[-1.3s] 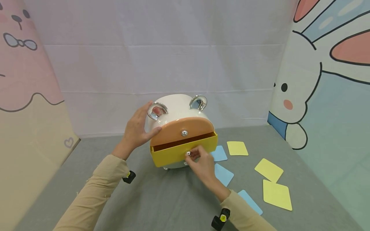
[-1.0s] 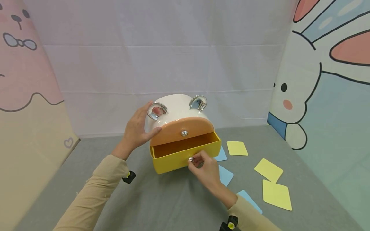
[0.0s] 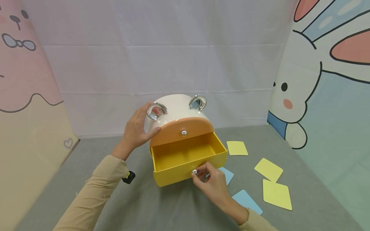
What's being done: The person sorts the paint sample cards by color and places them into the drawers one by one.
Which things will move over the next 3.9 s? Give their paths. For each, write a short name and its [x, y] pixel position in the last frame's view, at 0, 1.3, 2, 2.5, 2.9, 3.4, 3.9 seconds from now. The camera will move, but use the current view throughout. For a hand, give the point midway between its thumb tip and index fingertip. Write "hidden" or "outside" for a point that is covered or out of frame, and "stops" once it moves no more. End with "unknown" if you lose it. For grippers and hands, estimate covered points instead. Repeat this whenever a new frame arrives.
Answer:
blue paint sample card: [246, 205] [246, 205] [242, 207] [243, 207] [244, 207] [245, 187] [238, 151]
right hand: [194, 173] [239, 190] [238, 206] [240, 206] [244, 207] [244, 188] [236, 152]

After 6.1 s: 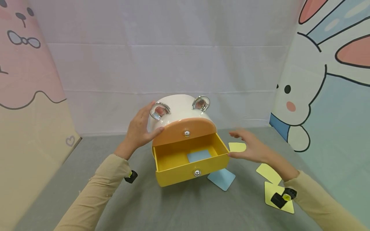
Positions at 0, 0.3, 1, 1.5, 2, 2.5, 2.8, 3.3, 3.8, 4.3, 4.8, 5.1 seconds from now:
blue paint sample card: [222, 178] [222, 178] [222, 178] [222, 177] [223, 177] [237, 163] [243, 147] [231, 132] [206, 139] [198, 144] stops
right hand: [228, 144] [233, 153] [229, 181] [227, 183] [229, 182] [243, 167] [251, 152] [240, 137] [215, 139] [206, 144] stops

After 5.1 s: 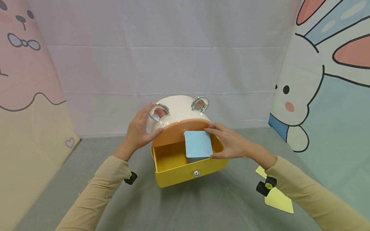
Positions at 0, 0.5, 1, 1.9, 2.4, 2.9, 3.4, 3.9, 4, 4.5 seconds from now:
blue paint sample card: [198, 144] [189, 159] stops
blue paint sample card: hidden hidden hidden hidden hidden hidden [229, 155] [238, 139] [239, 135] [224, 130]
right hand: [206, 144] [207, 144] [218, 137] [223, 149] [218, 152] [218, 152] [228, 147] [245, 131] [247, 127] [230, 121]

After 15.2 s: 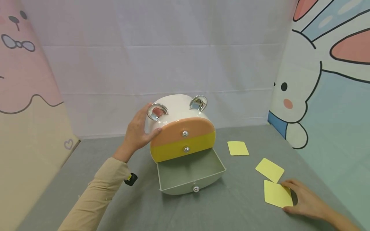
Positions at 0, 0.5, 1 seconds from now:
yellow paint sample card: [278, 194] [275, 189] [249, 168]
right hand: [279, 196] [276, 191] [251, 169]

